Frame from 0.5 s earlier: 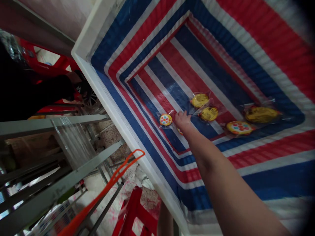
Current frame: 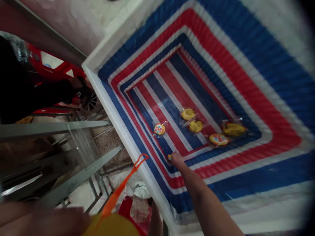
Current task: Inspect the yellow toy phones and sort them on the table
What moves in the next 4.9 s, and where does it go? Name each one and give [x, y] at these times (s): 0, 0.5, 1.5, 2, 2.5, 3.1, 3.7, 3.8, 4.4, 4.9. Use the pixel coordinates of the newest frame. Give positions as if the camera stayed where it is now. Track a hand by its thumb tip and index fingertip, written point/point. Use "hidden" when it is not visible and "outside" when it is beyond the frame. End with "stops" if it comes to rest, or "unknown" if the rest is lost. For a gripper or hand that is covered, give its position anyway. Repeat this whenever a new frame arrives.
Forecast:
yellow toy phone: [170, 157] [147, 164] outside hidden hidden hidden hidden hidden hidden hidden

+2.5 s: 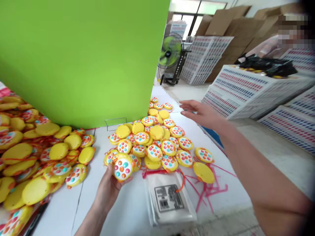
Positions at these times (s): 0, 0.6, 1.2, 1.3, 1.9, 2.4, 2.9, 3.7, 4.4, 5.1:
yellow toy phone: [123, 168] outside outside outside [120, 223] [120, 228] [126, 133] stops
yellow toy phone: [76, 175] [76, 175] [76, 175] [76, 175] [76, 175] [76, 175] [78, 178] [103, 205] [101, 202] [121, 170]
left hand: [114, 162]/[119, 155] outside outside outside outside outside [82, 193]/[76, 186] [82, 227]/[83, 208] [88, 230]/[83, 206] [84, 229]/[86, 206]
right hand: [179, 114]/[177, 103] outside outside outside outside/[111, 234] outside [115, 219]/[114, 201] [98, 211]/[99, 198] [98, 214]/[94, 201] [117, 187]/[115, 178]

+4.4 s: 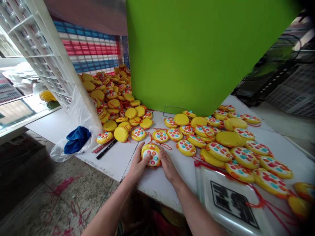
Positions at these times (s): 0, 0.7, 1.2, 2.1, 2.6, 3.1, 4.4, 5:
yellow toy phone: [151, 155] [173, 142] [158, 161] [185, 128] stops
yellow toy phone: [139, 134] [139, 134] [139, 134] [156, 154] [149, 150] [150, 151] [160, 155] [178, 162]
left hand: [151, 155]/[145, 143] [153, 149]/[152, 141] [163, 140]/[163, 146] [152, 154]/[148, 140] [146, 148]/[145, 140] [155, 157]/[144, 139] [143, 147]/[146, 140] [143, 147]/[142, 142]
right hand: [160, 150]/[154, 144] [180, 141]/[176, 137] [162, 148]/[154, 152] [163, 146]/[160, 141] [157, 148]/[154, 142] [159, 148]/[153, 145] [158, 161]/[158, 144] [168, 168]/[165, 153]

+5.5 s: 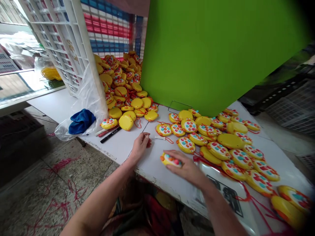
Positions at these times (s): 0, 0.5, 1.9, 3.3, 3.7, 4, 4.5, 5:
yellow toy phone: [172, 161] [163, 160] [165, 165] [213, 132] stops
yellow toy phone: [151, 116] [151, 116] [151, 116] [155, 113] [151, 114] [164, 147] [165, 156] [167, 157]
left hand: [149, 136]/[150, 136] [154, 141]/[155, 142] [168, 171]/[165, 149] [158, 118]/[156, 112] [149, 116]/[145, 109] [161, 152]/[154, 137] [162, 154]/[159, 143] [169, 164]/[156, 141]
right hand: [170, 164]/[166, 151] [161, 172]/[168, 154] [171, 162]/[169, 156] unknown

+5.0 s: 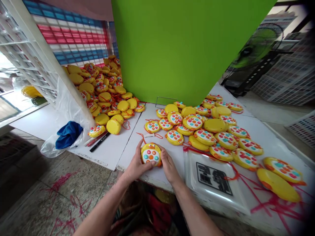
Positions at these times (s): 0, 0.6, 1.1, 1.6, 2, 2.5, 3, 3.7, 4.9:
yellow toy phone: [151, 155] [154, 153] [183, 110] stops
yellow toy phone: [114, 127] [114, 127] [113, 124] [149, 153] [154, 158] [150, 153] [152, 154] [153, 156] [199, 108]
left hand: [155, 161]/[143, 140] [146, 152]/[145, 141] [122, 129]/[118, 114] [145, 148]/[145, 141] [151, 155]/[149, 142] [156, 161]/[143, 140] [156, 162]/[144, 141] [152, 157]/[146, 142] [139, 136]/[138, 126]
right hand: [163, 150]/[154, 144] [161, 145]/[157, 144] [152, 154]/[149, 150] [163, 148]/[160, 142] [158, 152]/[157, 143] [158, 151]/[154, 143] [161, 151]/[155, 143] [161, 151]/[155, 145] [152, 142]/[150, 139]

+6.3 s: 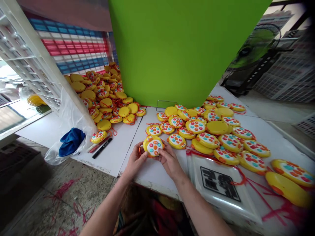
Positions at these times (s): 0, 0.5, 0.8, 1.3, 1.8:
yellow toy phone: [153, 146] [154, 152] stops
left hand: [147, 152]/[145, 143] [152, 158]/[147, 143] [157, 166]/[147, 143] [155, 162]/[147, 144] [157, 155]/[150, 147]
right hand: [159, 149]/[159, 142] [158, 150]/[157, 147] [155, 152]/[154, 146] stops

